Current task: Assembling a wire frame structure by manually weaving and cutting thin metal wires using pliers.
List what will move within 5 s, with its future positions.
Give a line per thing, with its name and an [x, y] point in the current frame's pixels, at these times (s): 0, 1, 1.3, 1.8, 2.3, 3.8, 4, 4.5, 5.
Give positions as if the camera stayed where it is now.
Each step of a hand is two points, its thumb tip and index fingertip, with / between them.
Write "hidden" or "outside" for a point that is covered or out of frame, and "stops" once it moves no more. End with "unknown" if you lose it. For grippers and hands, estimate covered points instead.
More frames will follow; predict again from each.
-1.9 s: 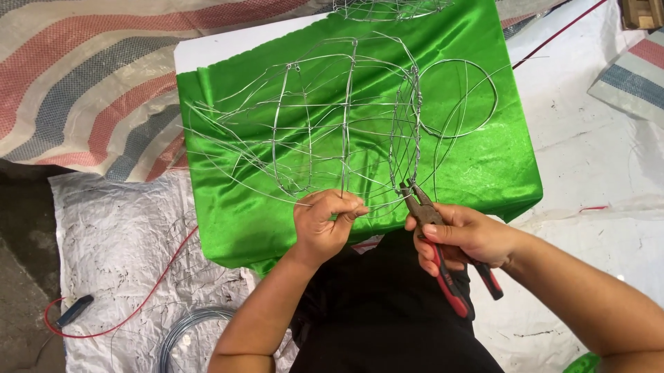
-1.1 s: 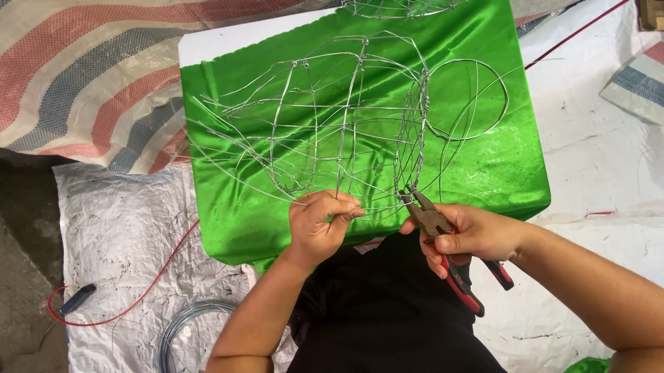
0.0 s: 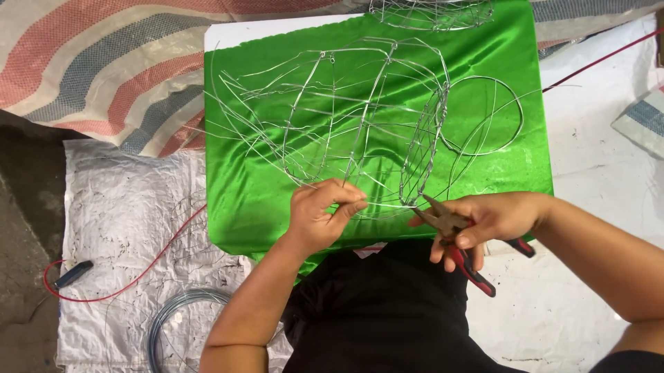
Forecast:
silver wire frame with loose ends: [350, 124] [350, 133] [348, 153] [305, 130] [327, 129] [379, 113] [382, 110] [383, 128] [375, 128]
pliers with red and black handles: [467, 238] [476, 197] [467, 266] stops
left hand: [366, 201]/[358, 203] [348, 169]/[340, 120] [355, 172]/[360, 115] [370, 215]/[419, 188] [367, 239]/[407, 233] [361, 211]/[359, 207] [367, 218]/[364, 210] [368, 230]/[360, 223] [361, 230]/[360, 227]
right hand: [456, 246]/[416, 229] [445, 195]/[442, 160] [447, 201]/[459, 166] [395, 249]/[411, 204] [368, 205]/[372, 189] [410, 136]/[432, 118] [411, 138]/[432, 102] [406, 164]/[402, 140] [398, 173]/[395, 153]

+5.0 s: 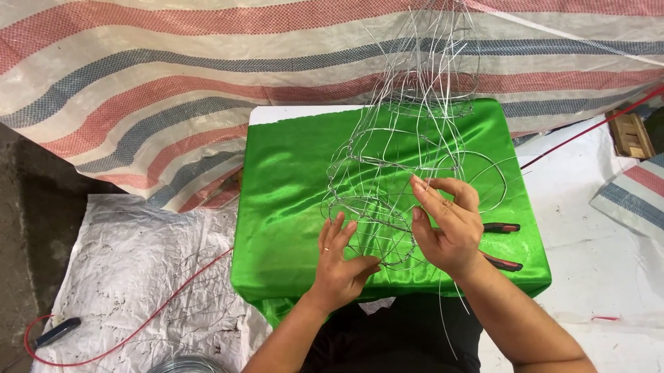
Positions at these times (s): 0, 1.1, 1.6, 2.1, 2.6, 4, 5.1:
silver wire frame with loose ends: [396, 174] [386, 159] [391, 153] [396, 154] [398, 155] [401, 145] [394, 152]
left hand: [381, 264]/[380, 261] [385, 228]/[400, 219] [387, 210]/[395, 211] [382, 207]/[396, 204] [387, 200]/[399, 200] [412, 211]/[405, 201] [405, 202]/[394, 207]
right hand: [417, 205]/[415, 187] [415, 184]/[430, 165] [410, 223]/[425, 191] [404, 237]/[423, 201] [392, 268]/[415, 237] [405, 151]/[418, 147] [416, 208]/[425, 197]

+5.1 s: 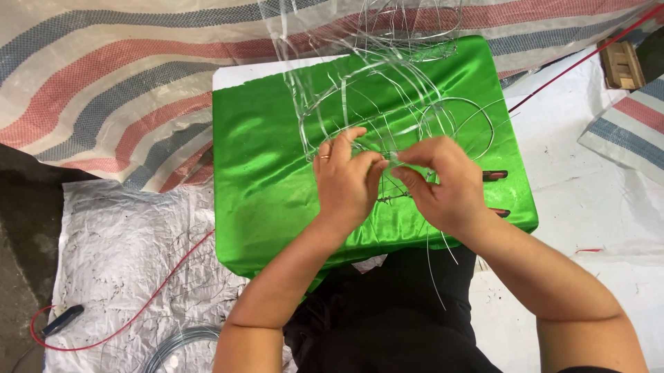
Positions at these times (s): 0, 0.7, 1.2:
left hand: [385, 159]/[376, 164] [397, 167]/[407, 153] [397, 169]/[408, 156]
right hand: [396, 165]/[404, 152] [399, 173]/[403, 169] [397, 164]/[388, 158]

